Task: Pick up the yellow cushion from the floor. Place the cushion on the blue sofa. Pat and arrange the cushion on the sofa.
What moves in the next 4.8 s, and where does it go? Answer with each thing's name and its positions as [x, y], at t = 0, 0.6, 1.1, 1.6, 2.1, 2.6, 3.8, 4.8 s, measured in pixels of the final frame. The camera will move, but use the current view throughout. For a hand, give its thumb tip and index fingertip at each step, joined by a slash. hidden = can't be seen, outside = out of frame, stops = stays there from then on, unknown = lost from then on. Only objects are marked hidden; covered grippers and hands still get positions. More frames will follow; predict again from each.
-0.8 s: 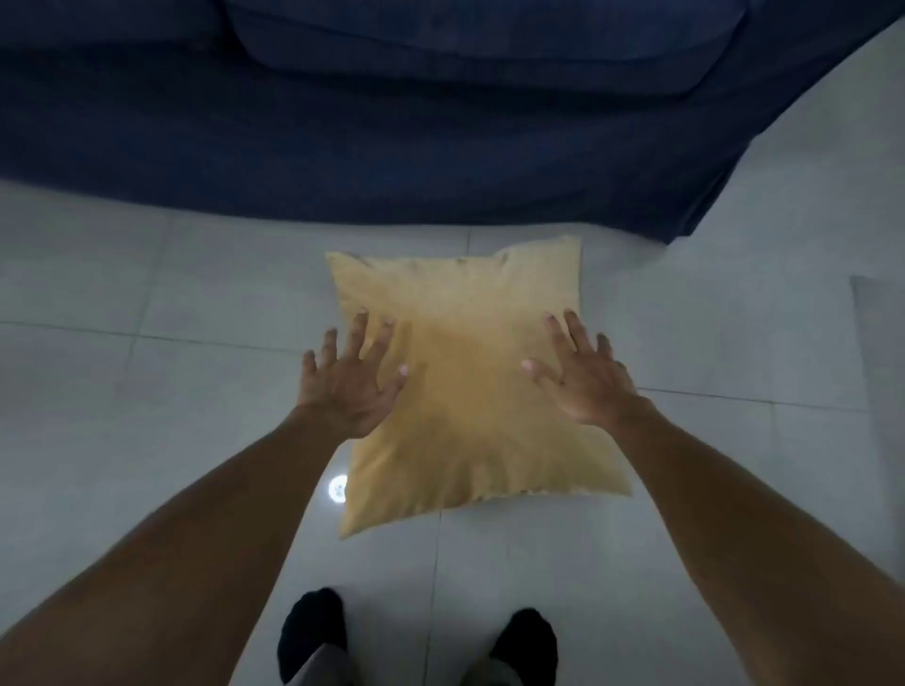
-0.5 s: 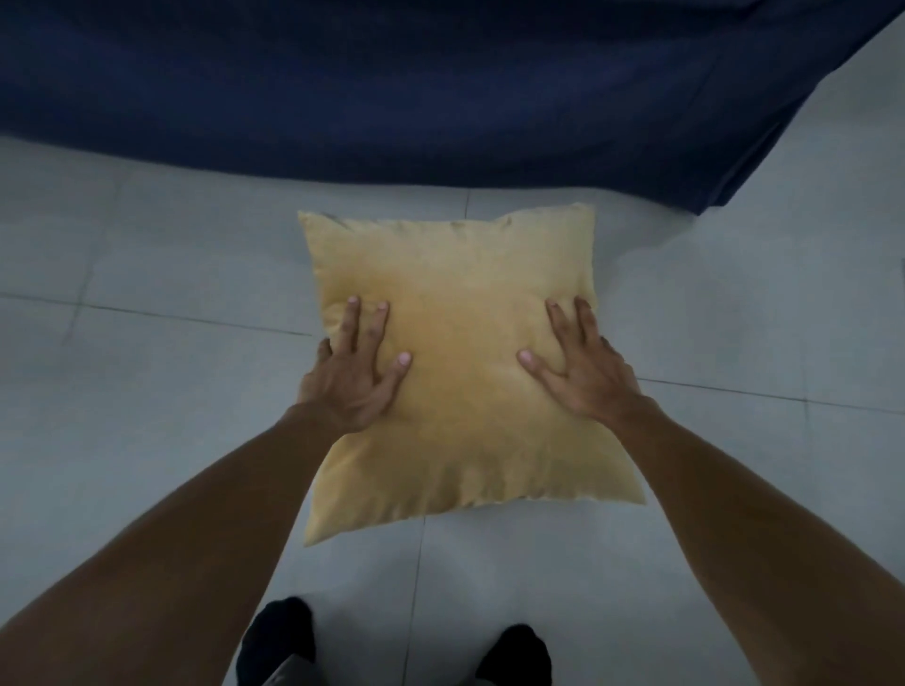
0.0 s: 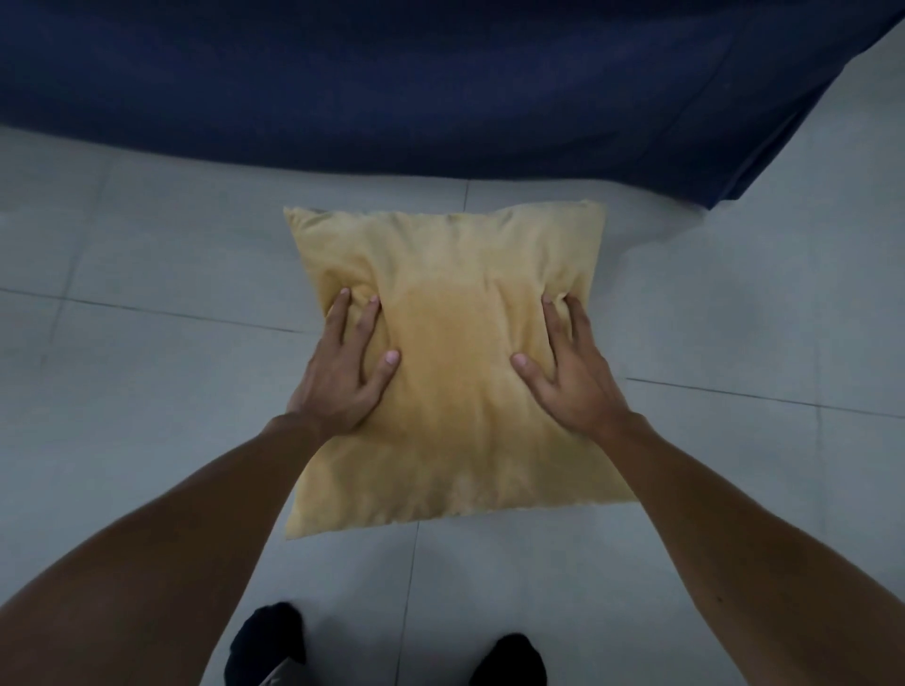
yellow cushion: [455, 364] [441, 346] [384, 88] hidden hidden hidden hidden hidden
left hand: [395, 351]/[372, 295] [366, 340]/[352, 257] [163, 65]/outside unknown
right hand: [514, 353]/[547, 297] [516, 359]/[594, 263] [618, 128]/outside unknown

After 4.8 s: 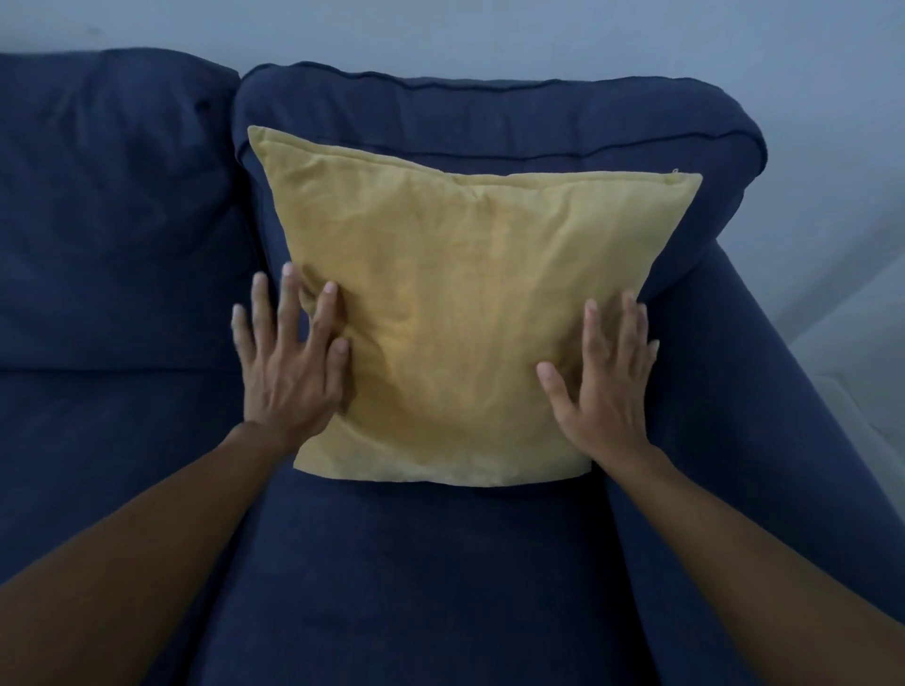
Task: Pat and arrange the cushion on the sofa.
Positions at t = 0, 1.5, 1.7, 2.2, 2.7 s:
left hand: [344, 336]/[329, 281] [355, 253]/[342, 188] [443, 336]/[434, 273] [377, 361]/[366, 306] [439, 455]/[404, 382]
right hand: [541, 361]/[593, 297] [564, 283]/[611, 219] [471, 376]/[512, 295] [509, 415]/[560, 330] [459, 481]/[501, 388]

